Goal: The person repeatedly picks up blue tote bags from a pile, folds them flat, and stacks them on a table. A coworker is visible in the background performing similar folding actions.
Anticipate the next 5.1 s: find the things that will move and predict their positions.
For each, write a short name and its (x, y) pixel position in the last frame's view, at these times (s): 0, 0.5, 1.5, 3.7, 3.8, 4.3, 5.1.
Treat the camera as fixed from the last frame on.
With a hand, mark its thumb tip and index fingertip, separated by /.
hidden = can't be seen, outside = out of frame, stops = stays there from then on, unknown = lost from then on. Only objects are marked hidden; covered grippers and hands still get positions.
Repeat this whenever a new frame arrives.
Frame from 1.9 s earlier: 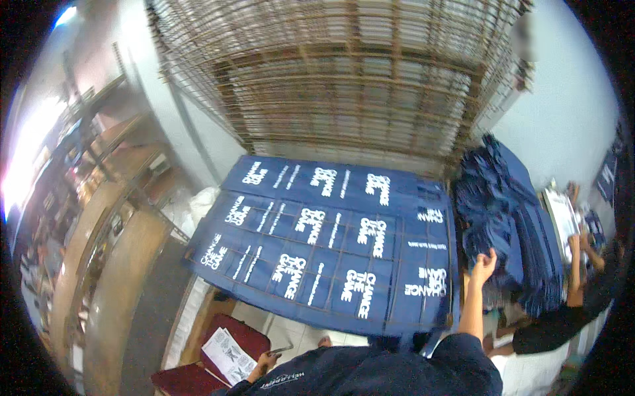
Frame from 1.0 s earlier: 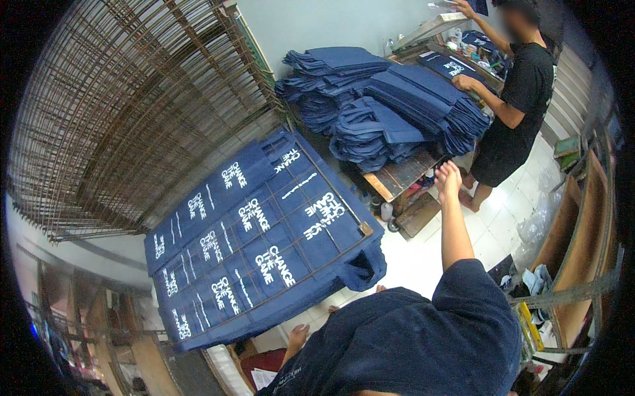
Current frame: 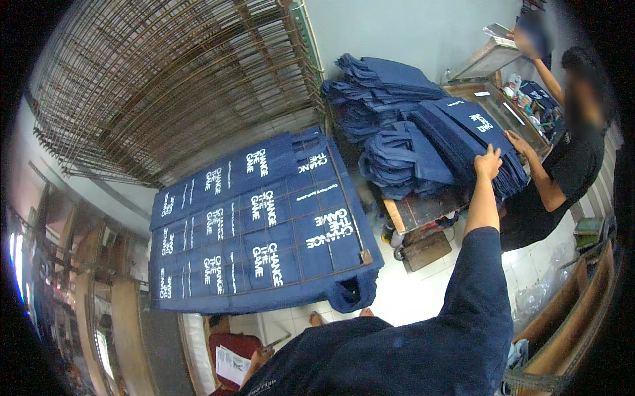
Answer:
blue printed tote bag: (476, 123) (472, 112) (298, 203) (152, 248) (153, 248) (153, 243) (167, 241)
left hand: (271, 351)/(270, 351) (252, 363)/(251, 364) (216, 191)/(230, 185) (156, 267)/(152, 268) (159, 268)/(153, 269) (162, 265)/(153, 263) (163, 267)/(155, 262)
right hand: (484, 155)/(493, 148) (482, 149)/(493, 146) (340, 60)/(327, 67) (190, 259)/(189, 251) (190, 260)/(190, 252) (189, 257)/(193, 247) (238, 249)/(243, 239)

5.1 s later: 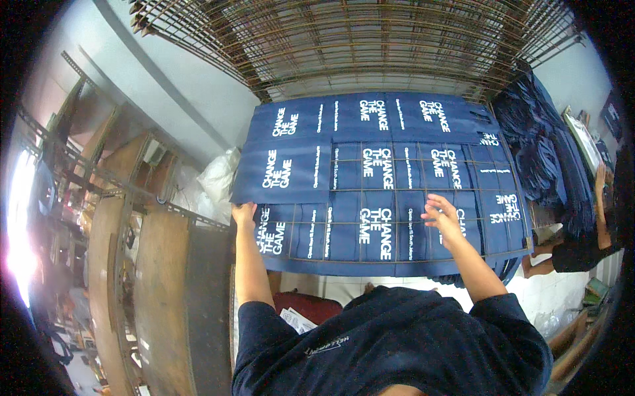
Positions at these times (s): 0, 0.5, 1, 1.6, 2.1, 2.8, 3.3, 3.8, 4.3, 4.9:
blue printed tote bag: hidden hidden (583, 168) (563, 173) (585, 171) (412, 182) (375, 166) (375, 163) (379, 165) (378, 168)
left hand: (250, 203)/(237, 195) (251, 198)/(239, 193) (234, 210)/(222, 214) (331, 274)/(308, 267) (489, 241)/(493, 248) (348, 206)/(345, 180) (333, 194)/(324, 181) (329, 195)/(321, 185) (326, 198)/(318, 189) (326, 199)/(318, 191)
right hand: (427, 207)/(429, 196) (465, 218)/(466, 209) (535, 204)/(537, 199) (568, 208)/(565, 207) (598, 169)/(596, 164) (485, 153)/(482, 141) (432, 176)/(437, 171) (430, 179)/(438, 174) (430, 189)/(437, 181) (429, 191)/(436, 184)

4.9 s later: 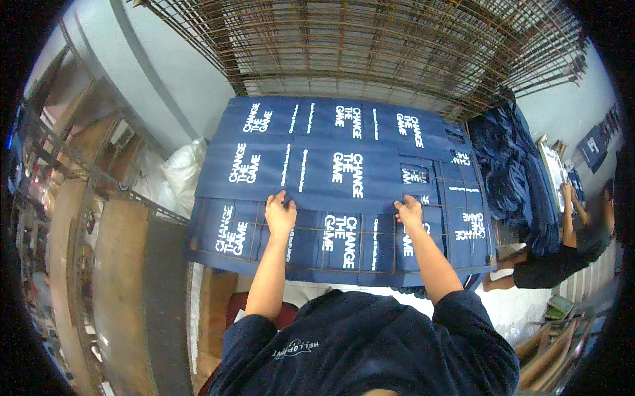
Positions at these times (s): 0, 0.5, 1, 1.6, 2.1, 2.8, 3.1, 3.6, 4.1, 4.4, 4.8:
blue printed tote bag: hidden hidden (567, 194) (558, 190) (551, 187) (539, 214) (485, 185) (416, 180) stops
left hand: (291, 201)/(283, 192) (284, 208)/(270, 195) (315, 233)/(303, 220) (404, 256)/(396, 241) (452, 281)/(448, 267) (441, 258)/(450, 268) (408, 240)/(432, 244) (368, 204)/(357, 194) (362, 202)/(351, 191) stops
right hand: (395, 202)/(404, 196) (412, 197)/(418, 197) (516, 228)/(515, 228) (559, 234)/(543, 226) (561, 201)/(560, 198) (538, 199)/(529, 178) (528, 170)/(519, 144) (452, 190)/(456, 188) (451, 190)/(455, 189) (452, 196)/(454, 193) (452, 201)/(456, 196)

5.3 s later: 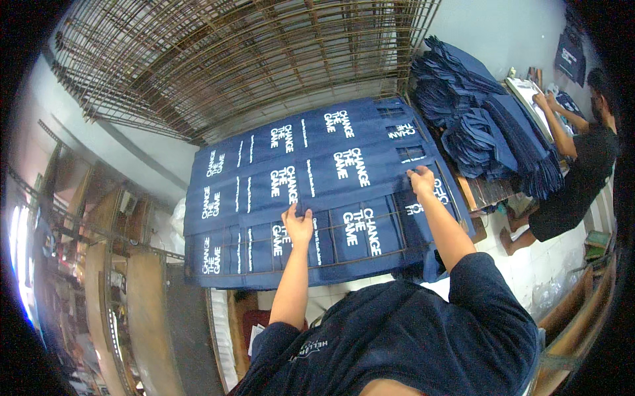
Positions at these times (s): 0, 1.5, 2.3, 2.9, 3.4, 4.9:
blue printed tote bag: hidden (553, 116) (553, 116) (516, 119) (524, 132) (201, 249)
left hand: (308, 212)/(295, 205) (345, 321)/(344, 319) (343, 317)/(343, 313) (357, 313)/(351, 309) (433, 184)/(413, 156) (176, 265)/(182, 270)
right hand: (408, 171)/(417, 169) (491, 201)/(493, 198) (548, 167)/(536, 166) (537, 138)/(541, 133) (534, 108)/(516, 92) (247, 269)/(253, 252)

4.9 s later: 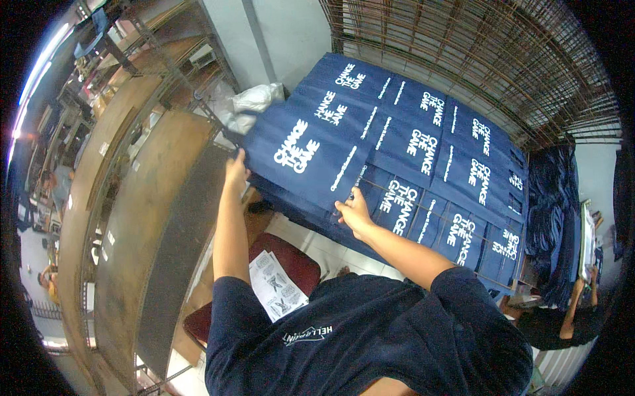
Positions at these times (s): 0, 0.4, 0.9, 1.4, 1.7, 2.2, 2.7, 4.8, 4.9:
blue printed tote bag: hidden hidden hidden hidden hidden hidden (593, 253) hidden (581, 228)
left hand: (243, 148)/(241, 156) (252, 170)/(240, 161) (250, 171)/(235, 162) (250, 171)/(237, 162) (249, 171)/(235, 163) (259, 213)/(242, 210) (322, 276)/(316, 268) (467, 270)/(469, 258) (455, 259)/(463, 249)
right hand: (335, 202)/(348, 188) (337, 207)/(350, 196) (336, 205)/(347, 200) (337, 206)/(346, 204) (337, 207)/(344, 206) (426, 219)/(430, 222) (546, 274)/(543, 275) unknown

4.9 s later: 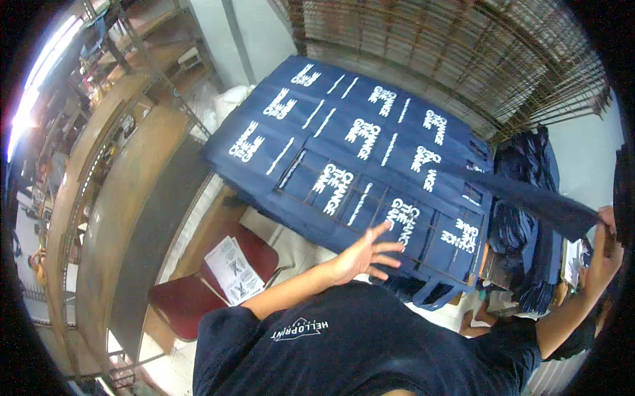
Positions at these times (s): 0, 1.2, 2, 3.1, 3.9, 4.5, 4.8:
blue printed tote bag: (536, 200) (338, 186) (335, 187) (331, 183) stops
blue printed tote bag: hidden hidden hidden hidden (536, 240) (541, 268) (491, 266)
left hand: (368, 228)/(390, 225) (272, 188)/(270, 179) (270, 189)/(268, 180) (219, 174)/(208, 168) (305, 219)/(292, 205) (439, 258)/(463, 278) (403, 250)/(419, 241)
right hand: (591, 228)/(593, 218) (366, 242)/(366, 240) (363, 246)/(363, 241) (493, 255)/(497, 255) (531, 272)/(524, 275) (564, 291)/(565, 277) (538, 297)/(541, 272)

